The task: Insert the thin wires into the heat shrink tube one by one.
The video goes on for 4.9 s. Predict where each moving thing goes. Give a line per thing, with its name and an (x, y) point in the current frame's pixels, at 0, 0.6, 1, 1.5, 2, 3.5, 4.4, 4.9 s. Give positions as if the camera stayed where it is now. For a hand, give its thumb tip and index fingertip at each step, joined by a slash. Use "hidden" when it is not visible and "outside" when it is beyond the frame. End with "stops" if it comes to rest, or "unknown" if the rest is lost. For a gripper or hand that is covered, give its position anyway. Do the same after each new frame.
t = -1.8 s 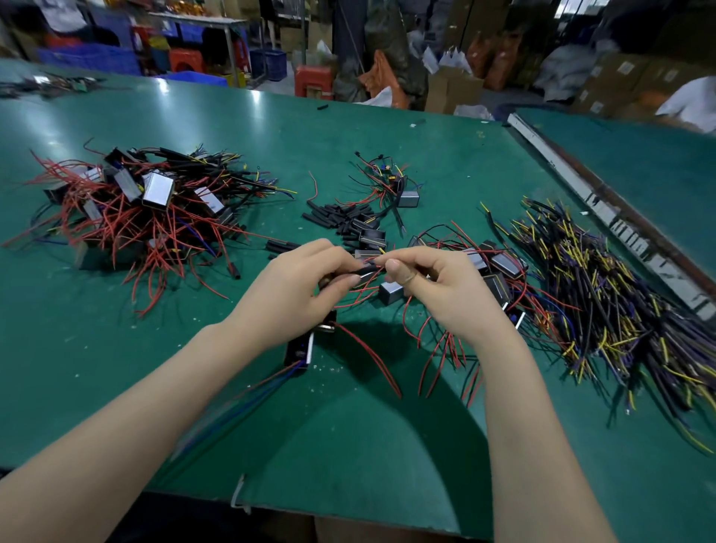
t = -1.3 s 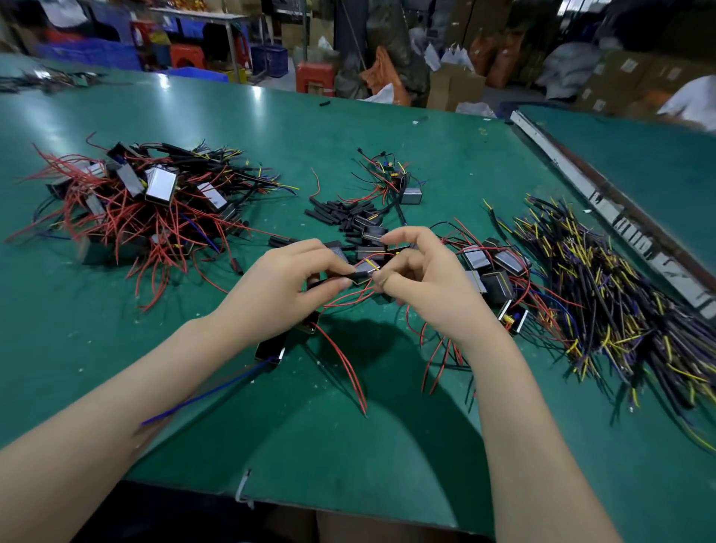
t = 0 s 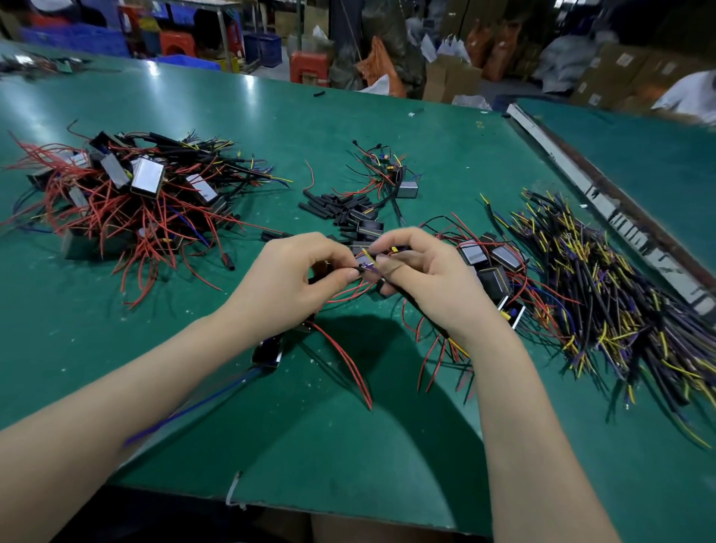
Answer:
black module harness with red, blue and brown wires: (275, 346) (261, 348) (257, 355) (264, 357) (266, 353) (275, 361) stops
black cable with yellow and purple wires: (442, 334) (350, 269) (348, 266) (359, 264) (363, 271) (426, 343) (429, 338) (431, 338)
left hand: (351, 272)/(352, 268) (330, 275)/(330, 273) (330, 280)/(329, 276) (334, 271)/(335, 265) (347, 281)/(349, 270) (341, 276)/(336, 268) (340, 284)/(339, 269) (339, 276)/(348, 261)
right hand: (377, 261)/(372, 248) (357, 275)/(349, 272) (352, 270)/(360, 253) (363, 269)/(365, 247) (379, 282)/(373, 245) (374, 275)/(382, 238) (383, 274)/(382, 236) (382, 278)/(375, 244)

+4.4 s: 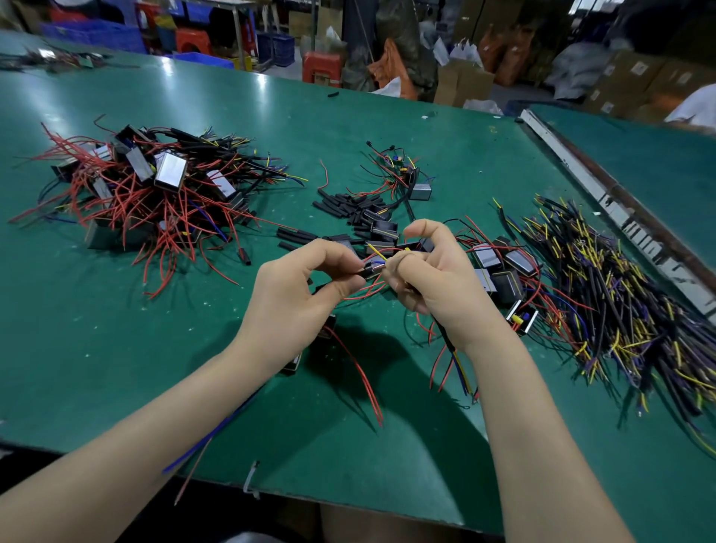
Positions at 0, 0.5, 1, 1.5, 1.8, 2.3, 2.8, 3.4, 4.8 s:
black module harness with red, blue and brown wires: (298, 358) (297, 359) (298, 362) (306, 351) (308, 356) (306, 363) (306, 364) (305, 359) (266, 373)
black cable with yellow and purple wires: (445, 338) (447, 337) (444, 337) (445, 336) (445, 337) (453, 333) (447, 333) (449, 331) (431, 318)
left hand: (359, 281)/(360, 267) (358, 274)/(368, 259) (368, 279)/(372, 259) (368, 280)/(362, 259) (378, 272)/(372, 258) (381, 277)/(367, 261) (375, 272)/(353, 266) (365, 278)/(365, 274) (346, 289)/(343, 287)
right hand: (402, 274)/(402, 236) (400, 277)/(394, 244) (394, 266)/(398, 235) (391, 266)/(400, 223) (393, 266)/(401, 224) (396, 274)/(390, 238) (390, 266)/(392, 232) (391, 264)/(391, 230) (380, 275)/(371, 258)

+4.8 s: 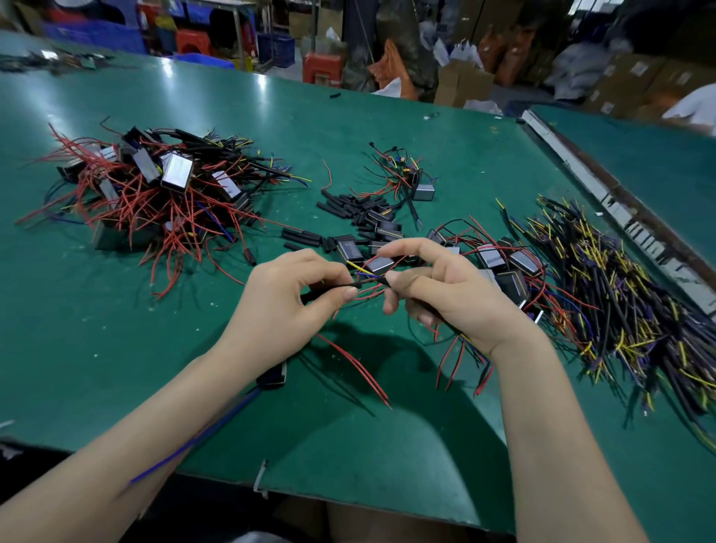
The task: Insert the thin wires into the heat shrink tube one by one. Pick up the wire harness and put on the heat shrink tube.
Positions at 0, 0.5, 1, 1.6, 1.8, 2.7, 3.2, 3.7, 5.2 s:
black module harness with red, blue and brown wires: (275, 373) (277, 382) (292, 356) (282, 365) (282, 364) (267, 323) (288, 312) (293, 277) (222, 147)
black cable with yellow and purple wires: (439, 318) (427, 303) (458, 330) (455, 335) (452, 334) (428, 312) (426, 298) (397, 331) (276, 155)
left hand: (354, 290)/(351, 287) (369, 287)/(364, 273) (317, 301)/(331, 310) (353, 274)/(360, 284) (360, 270)/(365, 278) (350, 260)/(332, 288) (321, 239)/(329, 231) (282, 249)/(327, 254) (322, 170)/(321, 187)
right hand: (388, 276)/(378, 258) (385, 272)/(387, 257) (389, 264)/(388, 258) (378, 267)/(373, 276) (381, 267)/(375, 274) (384, 267)/(374, 245) (396, 247)/(391, 232) (360, 274)/(355, 252) (339, 295)/(333, 290)

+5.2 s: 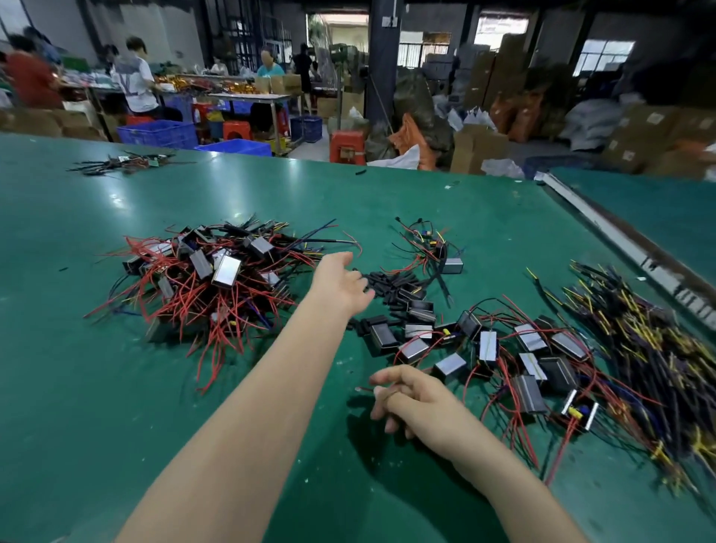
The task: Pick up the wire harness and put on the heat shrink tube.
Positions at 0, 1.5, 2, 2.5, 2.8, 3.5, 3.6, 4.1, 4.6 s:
black module harness with red and black wires: (528, 394) (501, 315) (429, 343) (446, 404) (436, 438) (441, 422) (442, 404) (466, 364) (414, 414)
left hand: (353, 259)/(352, 270) (418, 312)/(432, 294) (444, 337)/(449, 316) (475, 375)/(492, 365) (479, 398)/(497, 360) (449, 334)/(456, 327) (443, 333)/(447, 322) (382, 294)/(386, 289) (436, 343)/(439, 347)
right hand: (375, 388)/(368, 382) (504, 311)/(520, 299) (496, 337)/(509, 307) (498, 333)/(477, 309) (469, 345)/(446, 334) (460, 338)/(454, 316) (441, 344)/(446, 316) (537, 307)/(523, 303) (455, 343)/(453, 356)

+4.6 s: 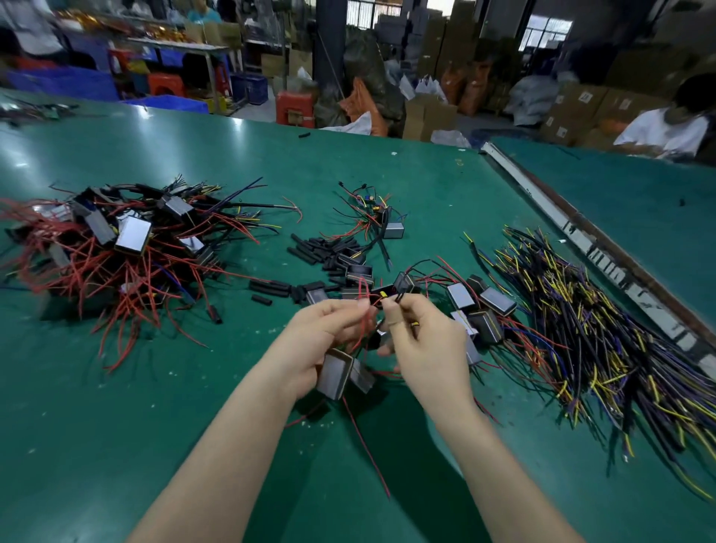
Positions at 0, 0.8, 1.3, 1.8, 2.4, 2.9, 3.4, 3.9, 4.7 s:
black module harness with red and black wires: (343, 374) (329, 348) (329, 342) (327, 355) (331, 382) (331, 385) (331, 386) (344, 377) (352, 381)
black heat shrink tube: hidden hidden hidden (331, 210) (400, 247) (412, 252) (403, 263) (380, 279) (397, 300)
black heat shrink tube: hidden hidden hidden (343, 212) (411, 252) (422, 258) (416, 265) (393, 282) (438, 283)
left hand: (368, 303)/(373, 308) (305, 283)/(308, 283) (303, 281)/(306, 278) (319, 273)/(325, 276) (363, 298)/(376, 306) (371, 302)/(387, 305) (368, 303)/(383, 308) (366, 301)/(351, 296) (392, 337)/(382, 318)
right hand: (387, 301)/(384, 315) (336, 221)/(332, 220) (307, 259)/(314, 251) (329, 224)/(331, 222) (395, 249)/(384, 253) (407, 259)/(397, 257) (400, 266)/(393, 266) (374, 289)/(369, 290) (410, 275)/(402, 284)

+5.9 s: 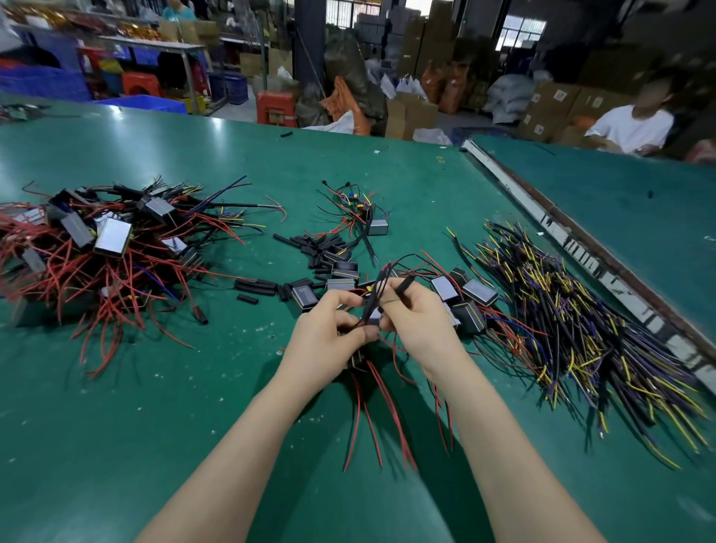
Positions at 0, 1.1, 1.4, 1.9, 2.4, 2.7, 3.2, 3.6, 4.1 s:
black module harness with red and black wires: (355, 358) (340, 366) (347, 356) (356, 367) (358, 371) (358, 378) (358, 382) (356, 380) (352, 373)
black heat shrink tube: (373, 300) (373, 311) (381, 299) (364, 320) hidden hidden hidden hidden hidden
black heat shrink tube: (403, 287) (430, 285) (446, 281) (448, 283) (417, 257) (429, 253) (428, 259) (429, 259) (424, 267)
left hand: (378, 330)/(363, 307) (372, 299)/(383, 300) (374, 309)/(378, 306) (369, 306)/(373, 314) (381, 312)/(388, 310) (384, 324)/(391, 317) (385, 326)/(393, 319) (384, 327)/(392, 320) (377, 317)/(385, 315)
right hand: (380, 283)/(374, 289) (384, 271)/(380, 277) (402, 261)/(398, 263) (410, 263)/(399, 269) (417, 263)/(427, 253) (427, 259)/(441, 230) (425, 265)/(434, 234) (427, 266)/(437, 238) (420, 271)/(432, 250)

